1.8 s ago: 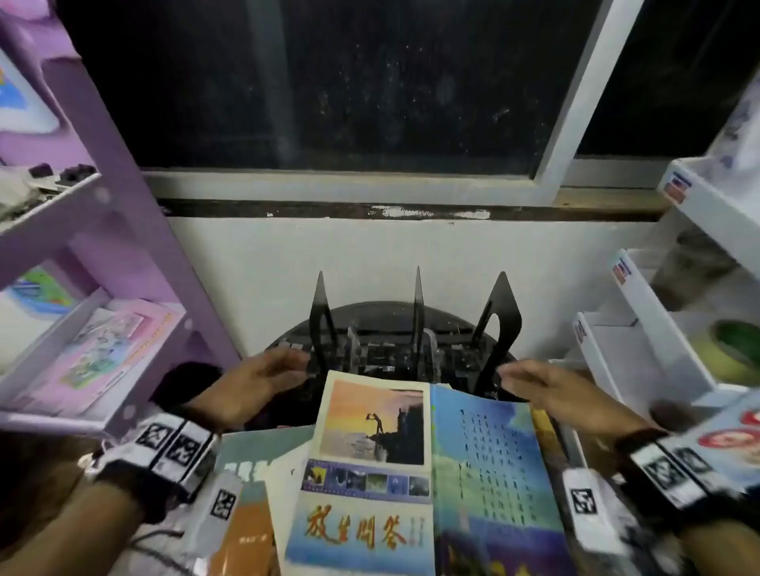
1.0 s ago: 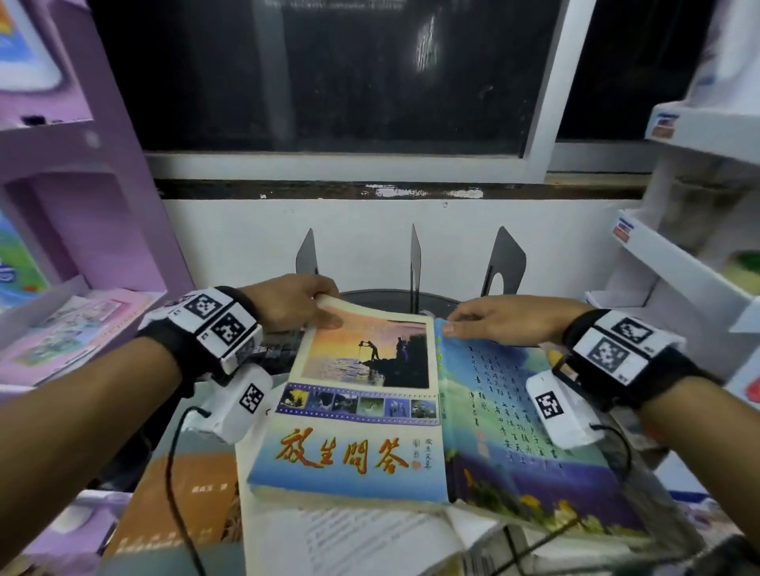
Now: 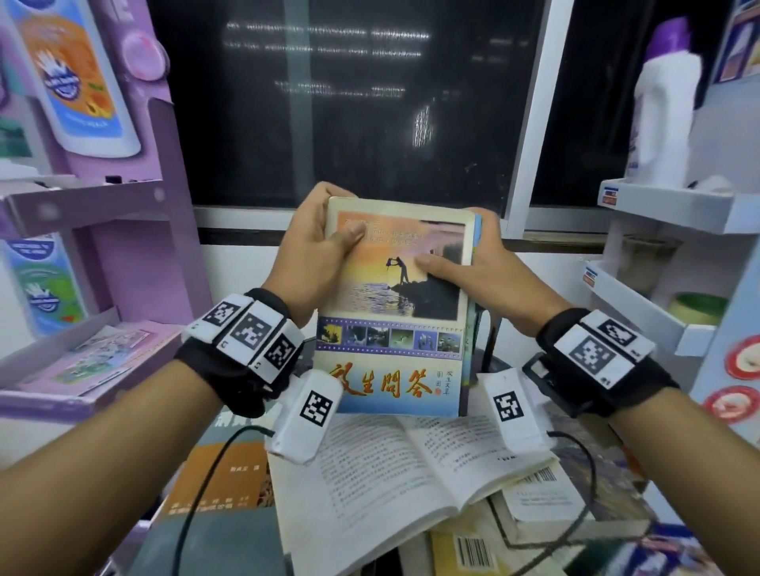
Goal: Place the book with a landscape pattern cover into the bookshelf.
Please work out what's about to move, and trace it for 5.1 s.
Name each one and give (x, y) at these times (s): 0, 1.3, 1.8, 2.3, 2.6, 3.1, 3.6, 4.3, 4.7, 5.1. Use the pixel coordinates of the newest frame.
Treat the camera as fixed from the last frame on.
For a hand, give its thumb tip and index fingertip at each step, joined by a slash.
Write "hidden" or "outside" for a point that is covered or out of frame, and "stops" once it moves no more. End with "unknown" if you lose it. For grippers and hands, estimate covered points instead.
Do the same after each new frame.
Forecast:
book with a landscape pattern cover: (395, 309) (368, 293) (344, 300) (354, 290) (360, 269) (354, 294) (337, 321) (323, 319) stops
left hand: (361, 219)/(356, 211) (341, 219)/(342, 201) (340, 230)/(344, 216) (327, 245)/(331, 235) (318, 273)/(321, 264) (319, 281)/(327, 276) (323, 284)/(329, 280) (315, 297)/(324, 283) stops
right hand: (418, 256)/(453, 218) (399, 220)/(407, 189) (373, 262)/(363, 208) (384, 242)/(373, 208) (382, 228)/(375, 203) (366, 258)/(366, 242) (334, 271)/(343, 264) (314, 274)/(325, 281) stops

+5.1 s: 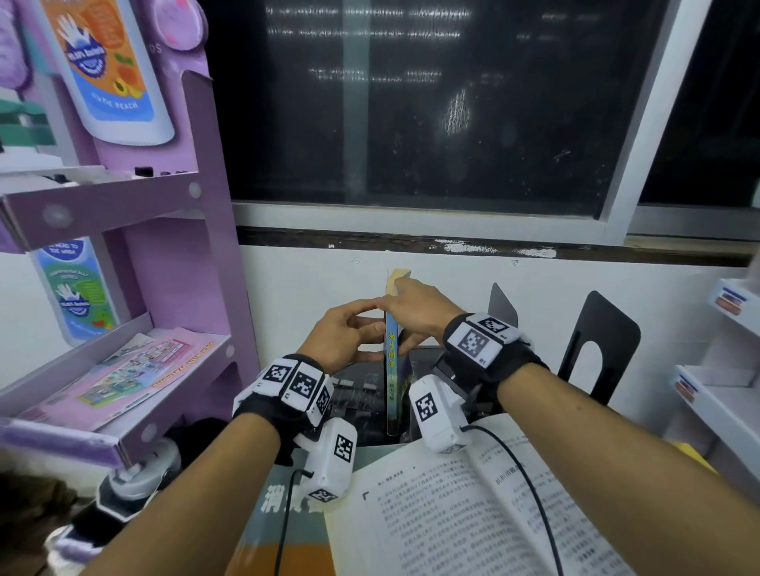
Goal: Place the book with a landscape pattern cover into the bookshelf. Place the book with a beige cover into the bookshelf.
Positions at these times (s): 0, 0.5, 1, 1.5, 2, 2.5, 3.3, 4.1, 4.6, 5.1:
book with a beige cover: (481, 508) (481, 508) (481, 508) (481, 508) (482, 508) (485, 502) (475, 360) (460, 377) (446, 369) (463, 377)
left hand: (383, 325)/(390, 307) (366, 340)/(367, 321) (398, 395)/(398, 390) (422, 467)/(406, 459) (428, 489)/(428, 451) (436, 462)/(414, 447) (466, 337)/(458, 302) (559, 280)/(552, 307) (470, 299)/(466, 284) (457, 297)/(459, 283)
right hand: (376, 298)/(386, 304) (396, 306)/(409, 293) (502, 411)/(503, 396) (547, 461)/(542, 412) (550, 464)/(547, 405) (571, 451)/(566, 395) (605, 331)/(610, 277) (492, 383)/(536, 311) (489, 377)/(524, 315) (541, 370)/(539, 307)

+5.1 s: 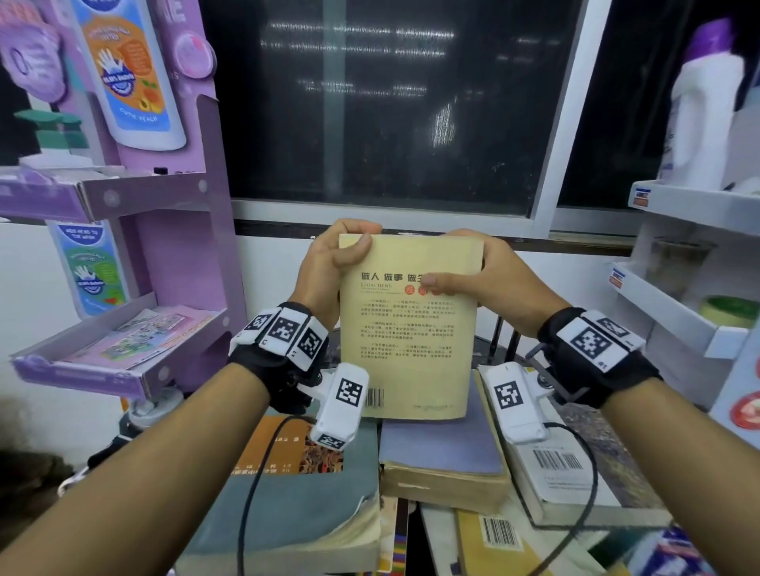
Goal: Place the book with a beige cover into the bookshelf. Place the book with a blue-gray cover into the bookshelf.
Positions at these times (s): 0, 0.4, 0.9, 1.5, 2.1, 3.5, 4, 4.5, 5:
book with a beige cover: (407, 327) (413, 330) (412, 321) (420, 281) (393, 283) (359, 289) (358, 286) (359, 290) (337, 298)
left hand: (375, 240)/(378, 234) (375, 241)/(382, 250) (376, 228)/(389, 238) (360, 249)/(362, 242) (362, 266)/(365, 259) (359, 264)/(362, 258) (358, 265)/(361, 259) (343, 276)/(341, 269) (300, 317)/(298, 316)
right hand: (421, 281)/(429, 251) (423, 277)/(434, 248) (415, 278)/(401, 235) (430, 247)/(425, 221) (401, 262)/(405, 238) (353, 303)/(372, 260) (351, 302)/(370, 264) (356, 306)/(375, 272) (329, 343)/(355, 319)

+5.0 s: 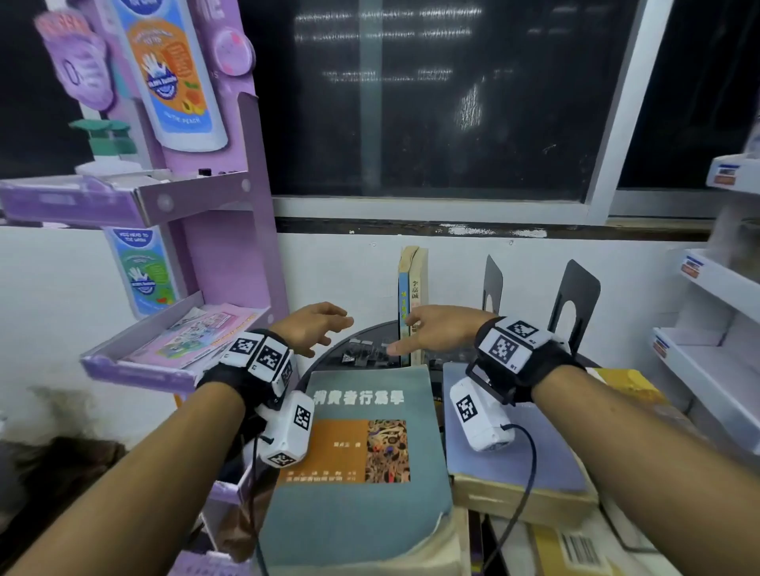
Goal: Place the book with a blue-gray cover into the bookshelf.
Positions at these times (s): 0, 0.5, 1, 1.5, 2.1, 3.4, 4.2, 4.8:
blue-gray book with an orange band: (359, 463) (359, 463) (367, 458) (359, 413) (359, 338) (388, 364) (390, 366) (378, 364)
left hand: (352, 318)/(348, 316) (336, 380)/(326, 391) (335, 399)/(318, 377) (319, 347)/(306, 313) (309, 300)/(278, 251) (350, 282)/(361, 269) (347, 275)/(338, 278) (345, 282)/(340, 267)
right hand: (385, 345)/(407, 318) (380, 382)/(404, 350) (403, 408)/(417, 384) (406, 366)/(411, 328) (392, 290)/(399, 237) (397, 262)/(385, 262) (379, 297)/(369, 289) (380, 314)/(382, 268)

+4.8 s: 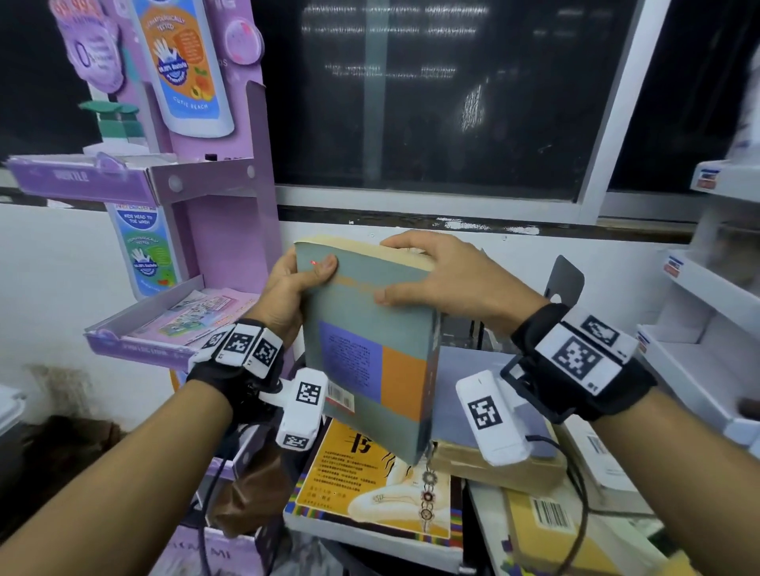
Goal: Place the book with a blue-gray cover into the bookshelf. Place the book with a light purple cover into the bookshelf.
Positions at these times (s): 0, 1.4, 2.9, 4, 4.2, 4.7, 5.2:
blue-gray book with an orange band: (372, 347) (487, 245) (428, 251) (424, 256) (423, 258) (423, 259) (431, 259)
left hand: (344, 261)/(340, 249) (390, 234)/(382, 222) (416, 253)/(417, 243) (409, 256)/(406, 241) (407, 256)/(404, 241) (408, 256)/(404, 243) (407, 266)/(396, 250)
right hand: (376, 289)/(379, 249) (488, 194)/(502, 157) (434, 244)/(443, 238) (411, 278)/(428, 244) (406, 282)/(427, 243) (405, 288)/(426, 244) (417, 290)/(436, 243)

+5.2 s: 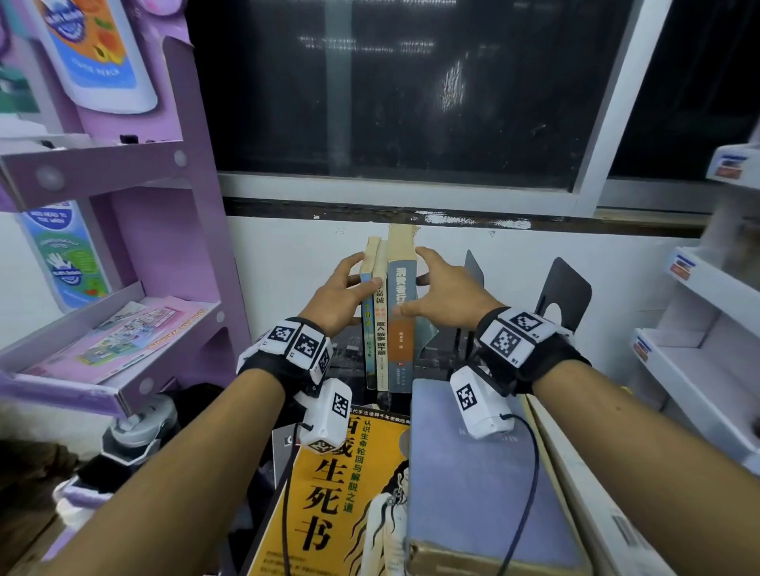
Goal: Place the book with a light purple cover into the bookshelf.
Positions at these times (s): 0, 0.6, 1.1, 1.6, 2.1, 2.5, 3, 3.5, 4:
blue-gray book with an orange band: (401, 311) (496, 435) stops
thick light purple book: (487, 475) (487, 475) (487, 475) (478, 465) (488, 473) (478, 431) (426, 403) (401, 411) (405, 420)
left hand: (379, 280)/(365, 258) (405, 367)/(395, 367) (456, 417)/(427, 405) (466, 435)/(430, 392) (474, 442)/(467, 395) (470, 407)/(452, 324) (435, 401)/(410, 313) (403, 304)/(409, 305) (399, 309)/(407, 320)
right hand: (391, 311)/(414, 248) (457, 396)/(473, 357) (482, 434)/(500, 395) (487, 450)/(480, 385) (504, 459)/(489, 385) (502, 401)/(495, 326) (458, 356)/(478, 293) (434, 356)/(446, 303) (431, 323)/(429, 323)

